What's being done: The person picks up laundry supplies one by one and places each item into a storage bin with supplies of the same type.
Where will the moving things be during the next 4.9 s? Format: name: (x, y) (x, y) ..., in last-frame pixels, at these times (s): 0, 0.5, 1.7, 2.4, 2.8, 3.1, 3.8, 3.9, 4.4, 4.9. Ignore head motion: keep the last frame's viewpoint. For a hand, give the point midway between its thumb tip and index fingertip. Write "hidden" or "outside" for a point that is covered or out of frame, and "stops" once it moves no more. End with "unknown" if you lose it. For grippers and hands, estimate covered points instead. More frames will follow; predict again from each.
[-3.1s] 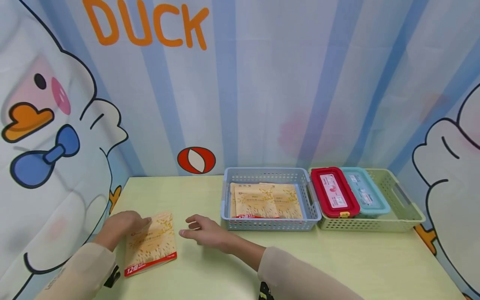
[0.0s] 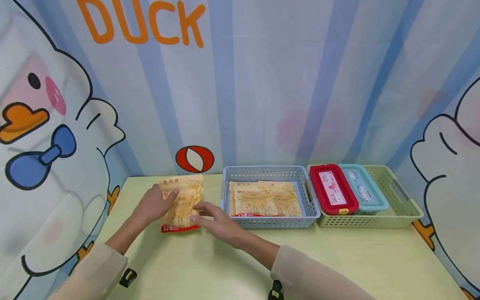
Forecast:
yellow laundry packet with red stripe: (181, 203) (181, 183) (215, 157) (234, 156) (242, 159) (249, 163) (264, 165) (265, 168) (274, 181) hidden
left hand: (173, 188) (172, 171) (200, 156) (220, 157) (229, 160) (236, 164) (251, 163) (253, 164) (261, 173) unknown
right hand: (196, 208) (197, 195) (234, 165) (252, 161) (261, 160) (267, 162) (281, 162) (282, 164) (286, 177) unknown

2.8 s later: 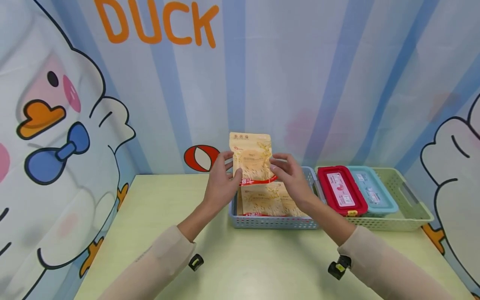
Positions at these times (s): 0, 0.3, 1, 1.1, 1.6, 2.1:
yellow laundry packet with red stripe: (251, 158) (258, 163) (273, 165) (274, 168) (282, 182) hidden
left hand: (238, 159) (245, 163) (259, 163) (262, 164) (269, 173) unknown
right hand: (269, 160) (275, 162) (289, 163) (291, 164) (294, 177) unknown

